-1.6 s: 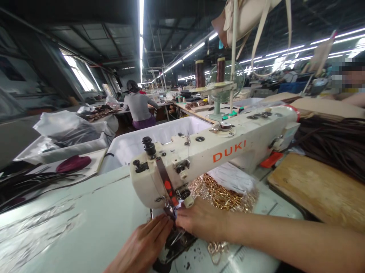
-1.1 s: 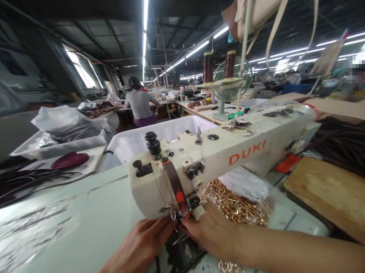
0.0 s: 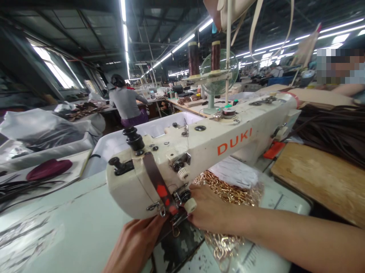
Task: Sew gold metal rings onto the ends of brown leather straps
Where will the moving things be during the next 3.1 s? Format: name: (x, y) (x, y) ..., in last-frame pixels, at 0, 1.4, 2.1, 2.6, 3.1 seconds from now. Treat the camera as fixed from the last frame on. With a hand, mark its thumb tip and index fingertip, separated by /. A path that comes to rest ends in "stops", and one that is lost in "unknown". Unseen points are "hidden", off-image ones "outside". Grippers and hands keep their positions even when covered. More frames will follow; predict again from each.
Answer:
brown leather strap with gold clasps: (173, 221) (165, 217) (168, 216) (177, 208) (174, 212)
left hand: (161, 225)/(168, 215) (163, 218)/(166, 223) (159, 218)/(168, 211) (161, 221)/(166, 215) (166, 225)/(170, 221)
right hand: (186, 212)/(184, 211) (170, 236)/(172, 242) (175, 235)/(178, 224) (184, 216)/(179, 212) (182, 208)/(184, 206)

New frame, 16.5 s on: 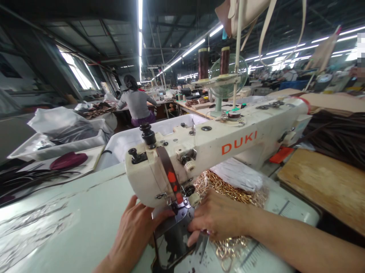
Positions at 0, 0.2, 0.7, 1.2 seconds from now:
brown leather strap with gold clasps: (173, 210) (171, 209) (162, 215) (157, 216)
left hand: (169, 211)/(165, 205) (170, 209)/(172, 196) (170, 227)/(171, 203) (150, 234)/(171, 213)

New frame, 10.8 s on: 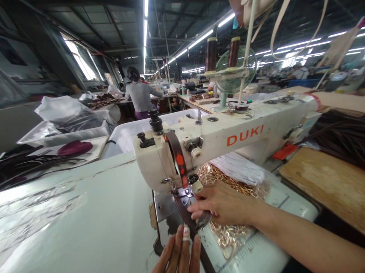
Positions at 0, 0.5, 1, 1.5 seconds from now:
brown leather strap with gold clasps: (186, 217) (186, 217) (182, 208) (177, 201)

